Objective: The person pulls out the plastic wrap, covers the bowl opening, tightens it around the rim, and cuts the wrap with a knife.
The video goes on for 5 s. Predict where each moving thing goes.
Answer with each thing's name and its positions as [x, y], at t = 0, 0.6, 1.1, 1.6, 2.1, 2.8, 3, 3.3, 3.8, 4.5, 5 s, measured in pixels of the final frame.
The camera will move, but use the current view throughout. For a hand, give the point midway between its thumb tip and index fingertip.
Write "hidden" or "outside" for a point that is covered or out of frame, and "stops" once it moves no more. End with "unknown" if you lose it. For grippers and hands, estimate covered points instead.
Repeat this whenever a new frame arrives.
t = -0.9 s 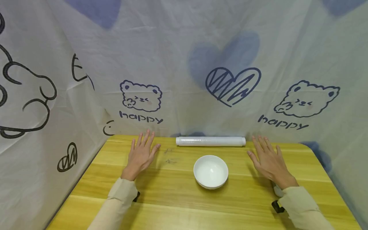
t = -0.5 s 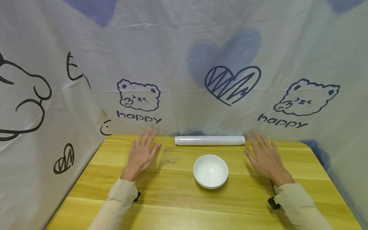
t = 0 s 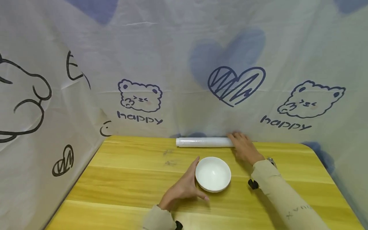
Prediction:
white bowl: [213, 174] [205, 167] [207, 168] stops
roll of plastic wrap: [210, 142] [209, 146] [206, 148] [207, 148] [208, 148] [208, 149] [208, 149] stops
left hand: [201, 172] [197, 164] [195, 162] [187, 146] [186, 145] [184, 143] [185, 144] [186, 146] [182, 145] stops
right hand: [226, 140] [229, 146] [227, 147] [225, 148] [226, 146] [226, 146] [227, 146] [227, 149] [228, 149] [232, 150] [234, 150]

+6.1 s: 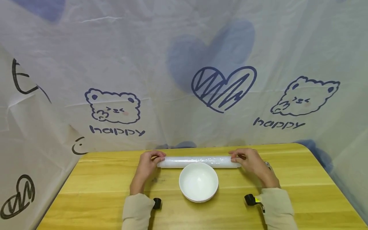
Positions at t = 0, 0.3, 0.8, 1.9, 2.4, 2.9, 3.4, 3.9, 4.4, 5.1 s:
roll of plastic wrap: [199, 161] [199, 161] [198, 161] [198, 161] [197, 162] [197, 162] [197, 162] [197, 162] [197, 161] [198, 154]
left hand: [164, 156] [164, 155] [166, 156] [165, 158] [164, 160] [163, 155] [171, 157] [172, 157] [169, 151] [167, 136]
right hand: [227, 157] [227, 154] [226, 152] [225, 151] [225, 151] [224, 150] [216, 154] [214, 153] [216, 149] [219, 134]

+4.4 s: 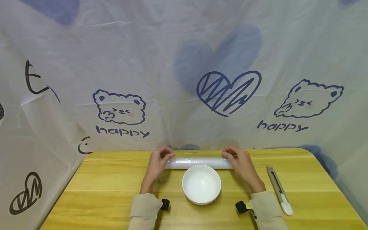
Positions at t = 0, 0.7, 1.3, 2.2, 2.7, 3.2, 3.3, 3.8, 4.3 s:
roll of plastic wrap: [201, 163] [201, 155] [201, 152] [198, 153] [197, 153] [198, 162] [198, 163] [199, 166] [199, 172]
left hand: [173, 152] [171, 137] [168, 129] [164, 120] [163, 114] [164, 119] [164, 120] [163, 139] [163, 186]
right hand: [220, 152] [223, 137] [222, 127] [220, 118] [221, 111] [221, 116] [222, 117] [227, 138] [233, 188]

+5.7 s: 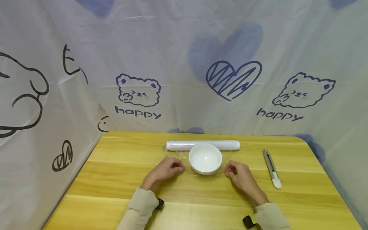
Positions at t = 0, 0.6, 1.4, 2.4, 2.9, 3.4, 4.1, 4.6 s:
white bowl: [205, 159] [205, 159] [204, 159] [200, 159] [197, 159] [197, 158] [197, 157] [192, 157]
roll of plastic wrap: [203, 145] [203, 145] [202, 145] [215, 157] [216, 166] [216, 165] [215, 165] [221, 159]
left hand: [183, 165] [185, 154] [187, 161] [191, 159] [187, 156] [190, 156] [190, 156] [186, 155]
right hand: [222, 169] [219, 160] [227, 141] [224, 164] [217, 163] [215, 156] [213, 158] [217, 151]

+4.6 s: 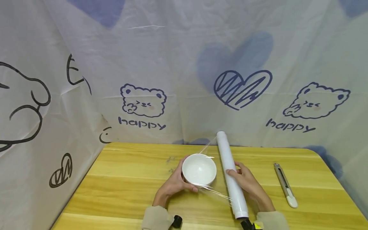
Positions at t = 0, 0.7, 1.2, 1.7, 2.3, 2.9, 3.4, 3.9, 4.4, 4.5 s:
roll of plastic wrap: [230, 172] [233, 173] [235, 176] [240, 176] [243, 178] [245, 179] stops
utility knife: [285, 185] [285, 185] [285, 185] [285, 185] [285, 185] [285, 185] [285, 185] [285, 182] [292, 175] [290, 174]
right hand: [226, 163] [229, 160] [232, 164] [234, 166] [238, 167] [240, 169] [243, 165] [281, 174] [285, 168] [284, 169]

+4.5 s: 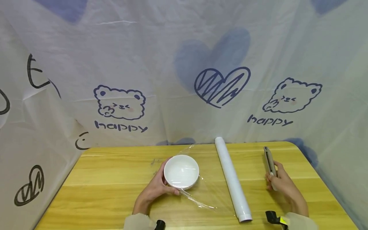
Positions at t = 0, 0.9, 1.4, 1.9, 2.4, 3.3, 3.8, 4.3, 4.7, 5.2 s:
utility knife: [271, 168] [272, 168] [244, 162] [220, 153] [221, 152] [223, 151] [222, 150] [222, 151] [223, 153] [224, 155]
left hand: [176, 171] [174, 170] [172, 153] [204, 144] [206, 142] [211, 143] stops
right hand: [266, 164] [267, 167] [237, 158] [216, 150] [219, 150] [221, 148] [220, 147] [221, 147] [222, 150] [223, 154]

